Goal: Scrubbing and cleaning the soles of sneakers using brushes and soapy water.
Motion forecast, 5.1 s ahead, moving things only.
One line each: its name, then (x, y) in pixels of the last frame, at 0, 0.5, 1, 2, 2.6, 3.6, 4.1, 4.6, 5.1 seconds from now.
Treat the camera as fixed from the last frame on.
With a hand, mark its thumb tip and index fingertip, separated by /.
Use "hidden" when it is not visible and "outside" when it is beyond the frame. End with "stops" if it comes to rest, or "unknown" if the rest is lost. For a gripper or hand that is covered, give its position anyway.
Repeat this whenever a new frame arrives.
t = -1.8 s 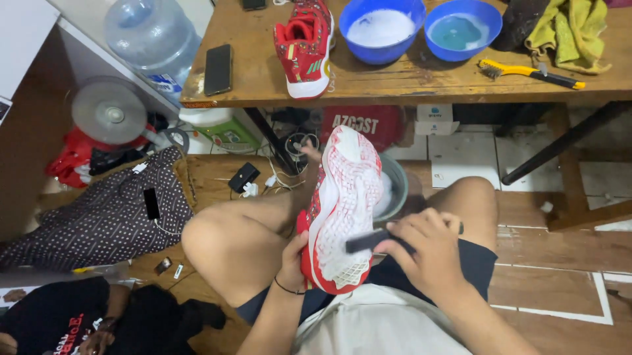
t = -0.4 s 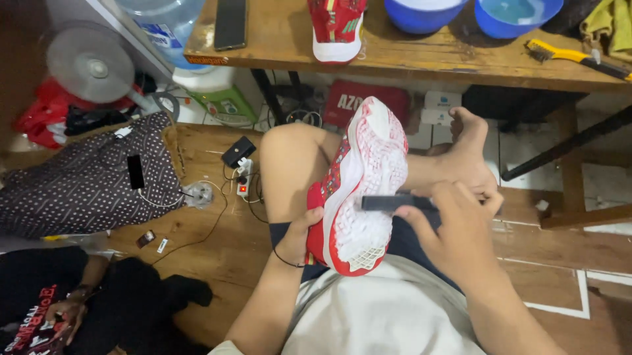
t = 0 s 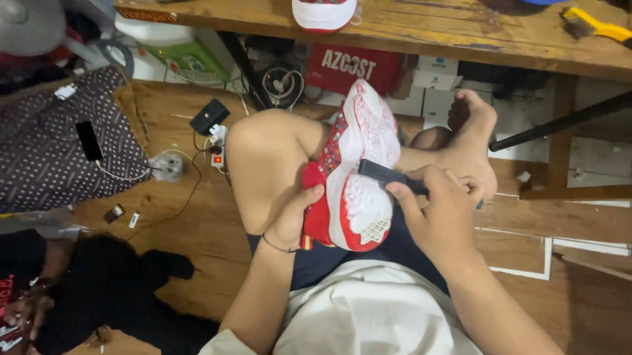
red sneaker with white sole: (355, 168) (343, 149) (352, 148) (349, 144) (350, 147) stops
black scrub brush: (410, 183) (396, 166) (382, 178) (381, 161) (384, 161) (362, 179) (370, 171) (395, 153) (397, 158)
left hand: (335, 182)/(332, 164) (348, 244)/(291, 162) (318, 193)/(315, 172) (314, 188)/(310, 163) (316, 186)/(310, 165) (313, 188)/(309, 169) (311, 186)/(308, 170) (319, 187)/(309, 167) (316, 189)/(310, 170)
right hand: (392, 185)/(411, 178) (381, 171)/(400, 168) (374, 188)/(383, 173) (374, 170)/(392, 168) (379, 170)/(393, 163) (363, 185)/(364, 182) (375, 178)/(375, 180) (392, 160)/(395, 146) (401, 162)/(396, 164)

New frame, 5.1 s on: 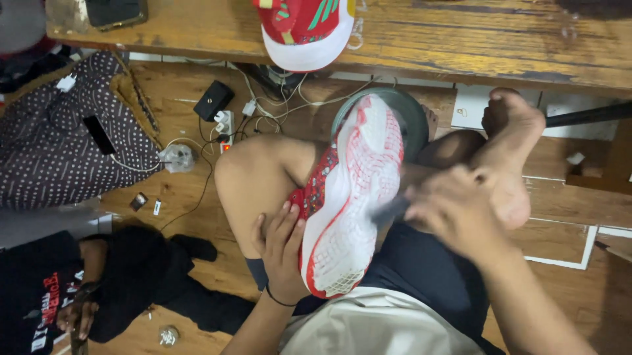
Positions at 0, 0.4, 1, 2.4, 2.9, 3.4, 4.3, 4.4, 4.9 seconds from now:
red sneaker with white sole: (350, 197) (347, 195) (347, 198) (347, 195) (348, 197) (344, 197) (383, 205) (395, 204) (399, 199)
black scrub brush: (409, 200) (419, 167) (420, 177) (437, 160) (412, 194) (398, 193) (440, 191) (470, 171) (470, 187)
left hand: (311, 246)/(304, 222) (309, 244)/(301, 217) (308, 241)/(300, 218) (313, 241)/(298, 216) (311, 242)/(301, 221) (308, 244)/(293, 221) (334, 241)/(332, 218) (345, 239)/(345, 212) (352, 234)/(350, 210)
right hand: (413, 208)/(409, 206) (413, 180)/(415, 164) (406, 197)/(413, 177) (423, 168)/(439, 164) (401, 209)/(409, 192) (388, 215)/(395, 196) (418, 233)/(435, 185) (444, 215)/(468, 167) (462, 193)/(465, 181)

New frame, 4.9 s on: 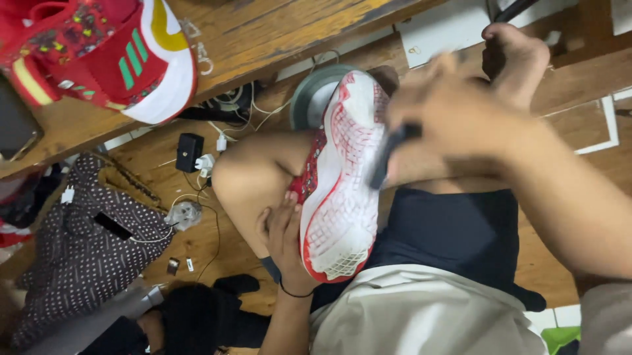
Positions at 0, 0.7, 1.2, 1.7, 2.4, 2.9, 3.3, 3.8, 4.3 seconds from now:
red sneaker with white sole: (343, 177) (315, 190) (319, 181) (321, 187) (318, 188) (305, 188) (303, 190) (305, 192) (297, 225)
black scrub brush: (403, 136) (369, 156) (389, 117) (375, 144) (373, 110) (350, 142) (377, 133) (393, 146) (394, 140)
left hand: (312, 230)/(300, 209) (284, 234)/(275, 221) (299, 235)/(280, 209) (301, 236)/(283, 212) (296, 233)/(277, 212) (314, 253)/(267, 217) (304, 242)/(264, 218) (296, 239)/(264, 219) (278, 242)/(249, 220)
right hand: (397, 145)/(397, 132) (352, 191)/(381, 143) (369, 147)/(396, 108) (361, 186)/(372, 139) (340, 123)/(377, 108) (318, 164)/(342, 146) (349, 146)/(393, 137) (362, 156)/(402, 150) (375, 146)/(403, 135)

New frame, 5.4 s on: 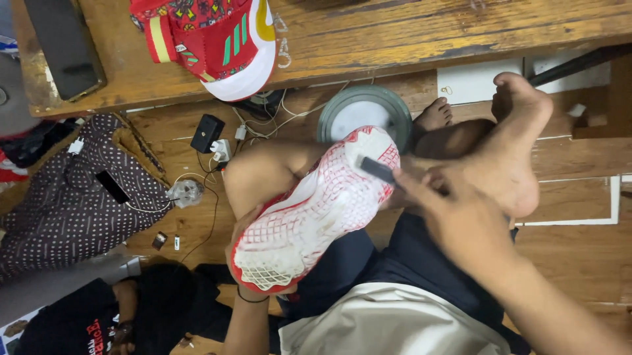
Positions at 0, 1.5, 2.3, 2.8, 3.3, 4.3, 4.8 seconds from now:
red sneaker with white sole: hidden (319, 211) (323, 224) (299, 250) (282, 237) (285, 226) (291, 220)
black scrub brush: (405, 182) (403, 183) (405, 202) (377, 205) (350, 198) (354, 204) (370, 196)
right hand: (423, 210)/(400, 175) (411, 205)/(399, 176) (412, 215)/(398, 198) (383, 219)/(375, 200) (360, 214)/(352, 203) (361, 224)/(357, 202) (381, 200)/(355, 198)

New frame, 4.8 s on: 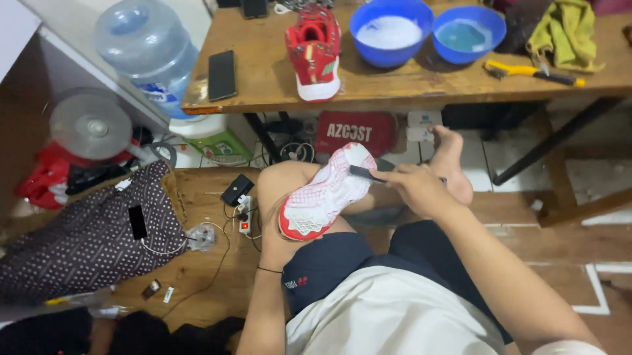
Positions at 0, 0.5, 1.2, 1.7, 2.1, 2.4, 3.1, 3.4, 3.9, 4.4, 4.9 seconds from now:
red sneaker with white sole: (327, 192) (329, 197) (327, 200) (328, 197) (326, 197) (299, 201) (304, 227) (306, 234) (306, 226) (313, 210) (309, 221)
black scrub brush: (385, 177) (371, 177) (369, 168) (381, 167) (378, 171) (385, 165) (384, 158) (380, 163) (387, 155) (382, 163) (385, 185)
left hand: (321, 238)/(292, 194) (324, 244)/(292, 195) (329, 241)/(303, 200) (323, 244)/(290, 195) (322, 243)/(293, 194) (307, 262)/(281, 217) (301, 252)/(287, 220) (297, 253)/(287, 224) (291, 245)/(284, 220) (279, 228)/(275, 203) (273, 229)/(274, 209)
right hand: (393, 181)/(374, 179) (376, 184)/(358, 179) (373, 173)/(353, 163) (381, 169)/(365, 155) (378, 175)/(361, 165) (381, 170)/(372, 157) (388, 163)/(391, 166) (381, 168)/(387, 173) (390, 158)/(391, 162) (384, 165)/(388, 169) (391, 189)/(389, 194)

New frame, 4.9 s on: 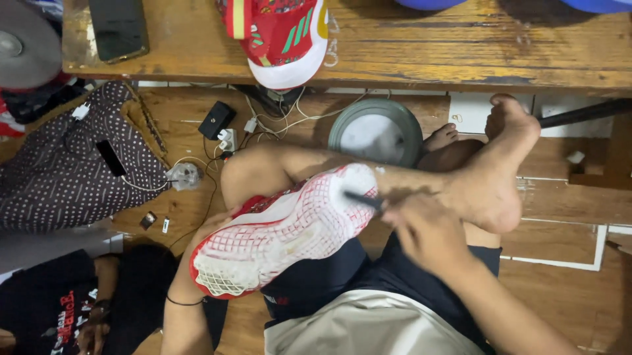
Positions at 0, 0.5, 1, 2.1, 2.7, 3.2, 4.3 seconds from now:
red sneaker with white sole: (284, 230) (284, 225) (282, 224) (282, 221) hidden hidden (271, 199)
black scrub brush: (385, 207) (402, 201) (384, 224) (410, 191) (414, 189) (391, 188) (408, 191)
left hand: (238, 245)/(238, 217) (266, 265)/(251, 207) (273, 257)/(256, 206) (277, 254)/(260, 213) unknown
right hand: (393, 216)/(389, 221) (402, 210)/(402, 203) (394, 238)/(387, 236) (413, 200)/(416, 204) (410, 196)/(418, 200) (398, 199)/(404, 206) (399, 197)/(401, 192)

